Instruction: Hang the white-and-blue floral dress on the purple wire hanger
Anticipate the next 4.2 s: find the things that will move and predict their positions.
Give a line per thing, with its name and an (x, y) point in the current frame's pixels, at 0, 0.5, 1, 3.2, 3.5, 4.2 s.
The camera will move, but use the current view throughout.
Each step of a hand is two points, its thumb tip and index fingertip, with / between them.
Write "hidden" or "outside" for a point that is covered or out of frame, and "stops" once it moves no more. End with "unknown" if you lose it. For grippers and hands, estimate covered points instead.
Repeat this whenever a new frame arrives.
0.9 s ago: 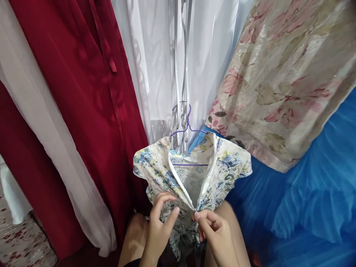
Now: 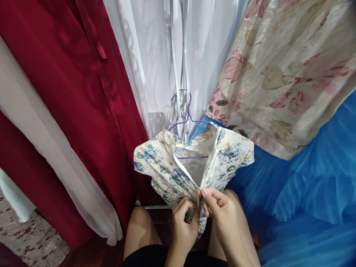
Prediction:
white-and-blue floral dress: (189, 178) (185, 172) (191, 174) (221, 241) (214, 249) (188, 186)
left hand: (198, 207)/(199, 214) (198, 210)/(198, 216) (188, 166)/(188, 155) (203, 263)/outside outside (147, 156)/(148, 157)
right hand: (202, 190)/(204, 207) (196, 141)/(197, 152) (201, 149)/(199, 158) (206, 263)/(195, 250) unknown

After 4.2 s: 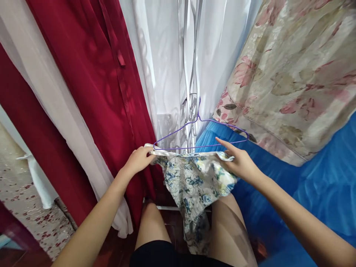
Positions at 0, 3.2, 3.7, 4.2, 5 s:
white-and-blue floral dress: (195, 185) hidden hidden (183, 179) (186, 181)
purple wire hanger: (199, 133) hidden hidden (189, 135) (189, 135)

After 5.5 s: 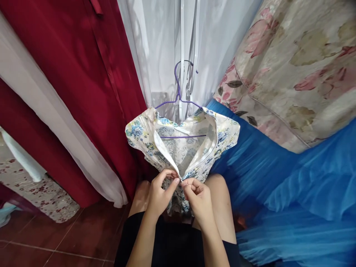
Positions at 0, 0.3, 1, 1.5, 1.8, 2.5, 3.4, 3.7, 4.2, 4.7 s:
white-and-blue floral dress: (181, 156) (181, 154) (181, 153) (176, 152) (177, 152) (178, 160) (187, 168) (179, 199) (190, 228) (229, 196)
left hand: (175, 178)/(175, 176) (184, 181)/(184, 181) (185, 186)/(184, 189) (184, 185)/(185, 187) (183, 191)/(183, 195) (183, 127)/(188, 127) (147, 154)/(147, 155) (172, 171)/(176, 174) (189, 208)/(197, 197) (182, 199)/(172, 203)
right hand: (183, 182)/(183, 190) (185, 182)/(184, 188) (189, 177)/(187, 183) (186, 144)/(186, 147) (192, 120)/(191, 127) (191, 133)/(190, 139) (199, 183)/(200, 193) (198, 198)/(198, 190) (207, 204)/(193, 202) (264, 137)/(257, 145)

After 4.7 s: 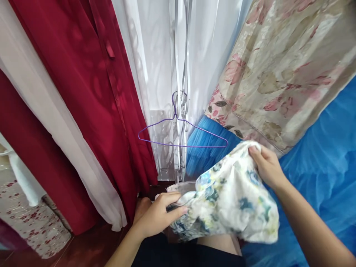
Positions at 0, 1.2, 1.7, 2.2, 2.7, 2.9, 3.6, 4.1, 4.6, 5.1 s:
white-and-blue floral dress: (228, 200) (182, 170) (181, 178) (183, 178) (180, 175) (175, 176) outside (142, 266) (181, 177) (183, 177)
purple wire hanger: (179, 131) (179, 131) (179, 131) (179, 131) (173, 114) (162, 112) (128, 166) (155, 167) (212, 127) (194, 125)
left hand: (187, 209)/(178, 213) (134, 156)/(134, 157) (149, 128)/(153, 128) (148, 123)/(146, 133) (153, 128)/(143, 134) (147, 125)/(143, 128) (161, 103)/(206, 127) (202, 124)/(227, 137) (142, 131)/(160, 132) (159, 162)/(157, 158)
right hand: (248, 148)/(245, 154) (202, 134)/(204, 137) (208, 138)/(205, 144) (227, 141)/(232, 149) (233, 123)/(245, 132) (223, 116)/(232, 128) (223, 219)/(223, 194) (212, 184)/(214, 157) (236, 149)/(239, 124) (218, 150)/(222, 124)

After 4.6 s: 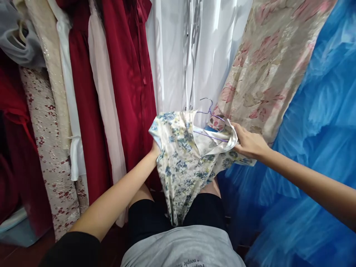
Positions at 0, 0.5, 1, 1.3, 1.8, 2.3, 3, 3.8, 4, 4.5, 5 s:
white-and-blue floral dress: (186, 159) (187, 163) (189, 163) (189, 168) (185, 167) (187, 161) (189, 162) (189, 159) (191, 163) (186, 166) (188, 164)
purple wire hanger: (209, 125) (197, 125) (195, 122) (192, 128) (193, 121) stops
left hand: (162, 123)/(173, 127) (170, 151)/(168, 150) (171, 150)/(169, 149) (171, 161)/(170, 161) (170, 166)/(168, 166) (181, 181)/(176, 174) (190, 187)/(190, 188) unknown
right hand: (227, 140)/(228, 123) (214, 141)/(217, 123) (213, 137)/(216, 120) (216, 146)/(215, 125) (193, 180)/(192, 173) (191, 182)/(191, 180) (195, 177)/(196, 177) (201, 127)/(200, 126) (201, 127)/(202, 126) (197, 134)/(198, 133) (195, 143)/(194, 142)

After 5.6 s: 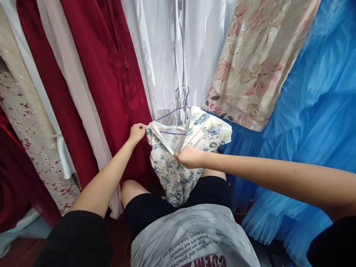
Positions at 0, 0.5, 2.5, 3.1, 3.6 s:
white-and-blue floral dress: (186, 148) (195, 146) (207, 181) (182, 164) (181, 155)
left hand: (146, 127)/(148, 129) (162, 141)/(162, 143) (201, 183)/(191, 180) (158, 147)/(152, 148) (166, 125)/(159, 127)
right hand: (184, 160)/(180, 158) (193, 159)/(188, 158) (211, 155)/(211, 161) (206, 137)/(201, 126) (201, 132)/(203, 125)

